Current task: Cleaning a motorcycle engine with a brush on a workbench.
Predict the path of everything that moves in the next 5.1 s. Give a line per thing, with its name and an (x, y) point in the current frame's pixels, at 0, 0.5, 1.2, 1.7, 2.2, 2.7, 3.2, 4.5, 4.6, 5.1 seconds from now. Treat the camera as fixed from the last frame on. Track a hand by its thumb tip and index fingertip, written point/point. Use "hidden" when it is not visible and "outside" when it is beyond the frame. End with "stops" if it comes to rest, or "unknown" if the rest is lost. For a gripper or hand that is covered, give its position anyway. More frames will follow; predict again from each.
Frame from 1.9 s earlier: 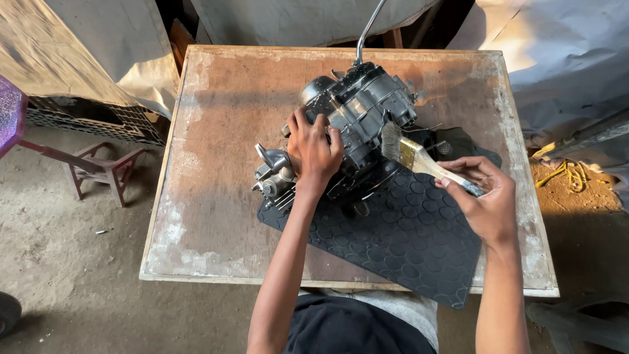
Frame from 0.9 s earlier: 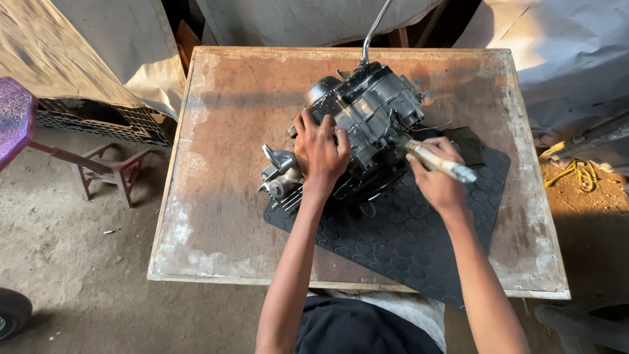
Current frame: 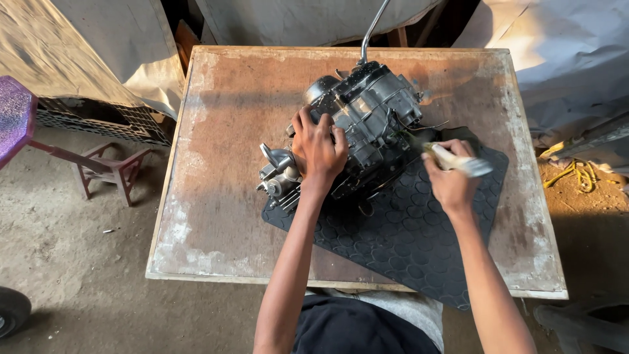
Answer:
wooden-handled paintbrush: (444, 156) (435, 162) (454, 155) (449, 158) (414, 157) (410, 163) (452, 140) (401, 158) (418, 158) (436, 167)
right hand: (426, 156)/(437, 147) (406, 160)/(411, 149) (425, 150)/(435, 133) (417, 146)/(427, 130) (388, 145)/(398, 128) (381, 157)/(386, 149) (432, 126)/(443, 112) (385, 158)/(388, 150) (407, 166)/(409, 158) (409, 167)/(412, 153)

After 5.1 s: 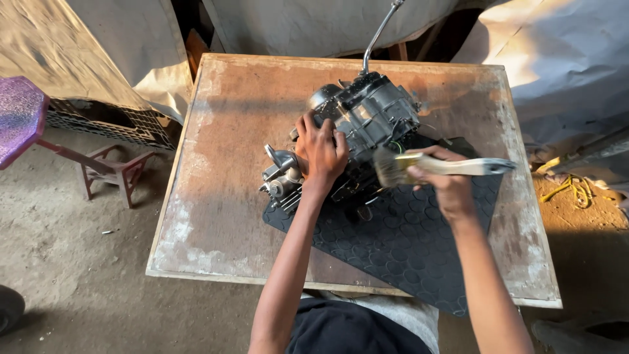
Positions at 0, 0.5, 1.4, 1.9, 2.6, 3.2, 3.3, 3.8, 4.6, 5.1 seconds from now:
wooden-handled paintbrush: (434, 167) (413, 164) (453, 154) (423, 160) (427, 160) (429, 148) (431, 151) (426, 171) (435, 196) (457, 175)
right hand: (408, 167)/(411, 154) (392, 158)/(396, 148) (464, 138)/(461, 126) (405, 148)/(400, 136) (412, 144)/(404, 132) (411, 135)/(415, 125) (415, 137)/(419, 127) (419, 164)/(419, 154) (427, 190)/(426, 178) (458, 170)/(456, 157)

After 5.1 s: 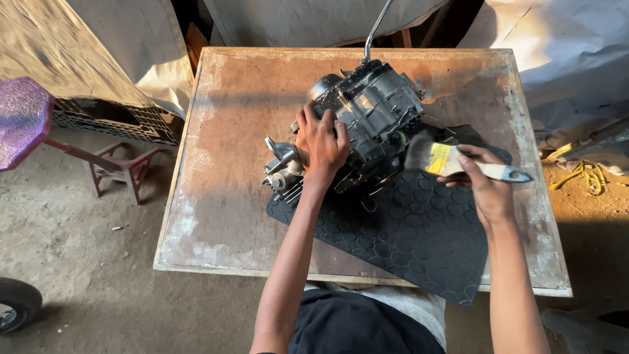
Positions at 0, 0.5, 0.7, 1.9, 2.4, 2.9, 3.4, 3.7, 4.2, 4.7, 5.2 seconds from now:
wooden-handled paintbrush: (460, 164) (417, 176) (458, 157) (371, 203) (408, 197) (456, 156) (409, 193) (403, 186) (422, 159) (369, 208) (453, 161)
right hand: (462, 159)/(459, 146) (413, 169)/(409, 158) (458, 152)/(453, 141) (364, 201)/(363, 191) (405, 192)/(401, 186) (464, 146)/(459, 143) (399, 194)/(399, 179) (387, 190)/(391, 166) (403, 172)/(412, 162) (354, 216)/(356, 200) (435, 165)/(443, 159)

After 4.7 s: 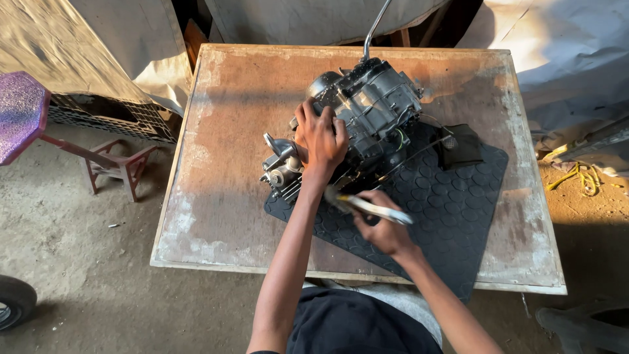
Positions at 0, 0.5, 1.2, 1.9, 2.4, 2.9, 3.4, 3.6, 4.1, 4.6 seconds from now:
wooden-handled paintbrush: (365, 206) (449, 160) (437, 165) (429, 153) (410, 154) (405, 152) (396, 179) (404, 166) (441, 161) (435, 126)
right hand: (350, 214)/(353, 198) (431, 164)/(440, 158) (417, 171)/(426, 158) (411, 157)/(416, 168) (404, 159)/(411, 153) (398, 155)/(404, 152) (396, 178)/(389, 154) (398, 165)/(399, 148) (431, 158)/(432, 145) (417, 129)/(428, 129)

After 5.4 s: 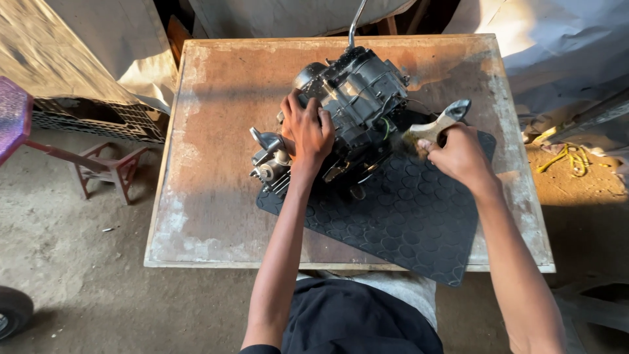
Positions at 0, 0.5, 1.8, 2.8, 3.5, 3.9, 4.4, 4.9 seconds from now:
wooden-handled paintbrush: (430, 130) (441, 150) (419, 124) (387, 93) (385, 116) (380, 99) (400, 142) (365, 110)
right hand: (426, 136)/(433, 145) (424, 163)/(434, 156) (399, 131)/(407, 129) (370, 108)/(383, 111) (379, 123)/(394, 140) (367, 113)/(385, 117) (396, 149)/(405, 145) (362, 122)/(374, 127)

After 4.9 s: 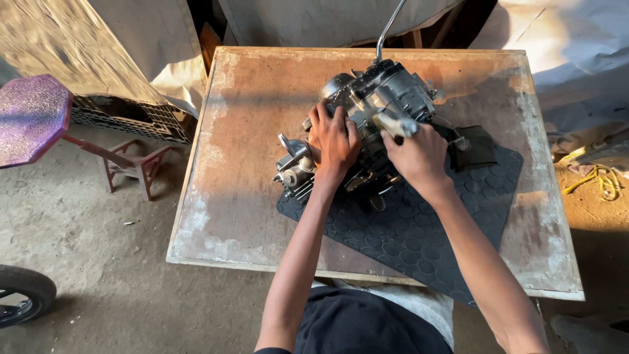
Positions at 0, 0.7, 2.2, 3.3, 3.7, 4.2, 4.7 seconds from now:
wooden-handled paintbrush: (389, 121) (428, 139) (366, 91) (354, 89) (343, 73) (343, 82) (342, 83)
left hand: (349, 120)/(344, 119) (348, 122)/(345, 121) (380, 103)/(367, 97) (368, 111)/(366, 96) (361, 80)/(355, 68) (356, 89)/(356, 74) (358, 90)/(359, 75)
right hand: (385, 132)/(397, 138) (413, 148)/(429, 149) (408, 133)/(417, 126) (413, 139)/(414, 138) stops

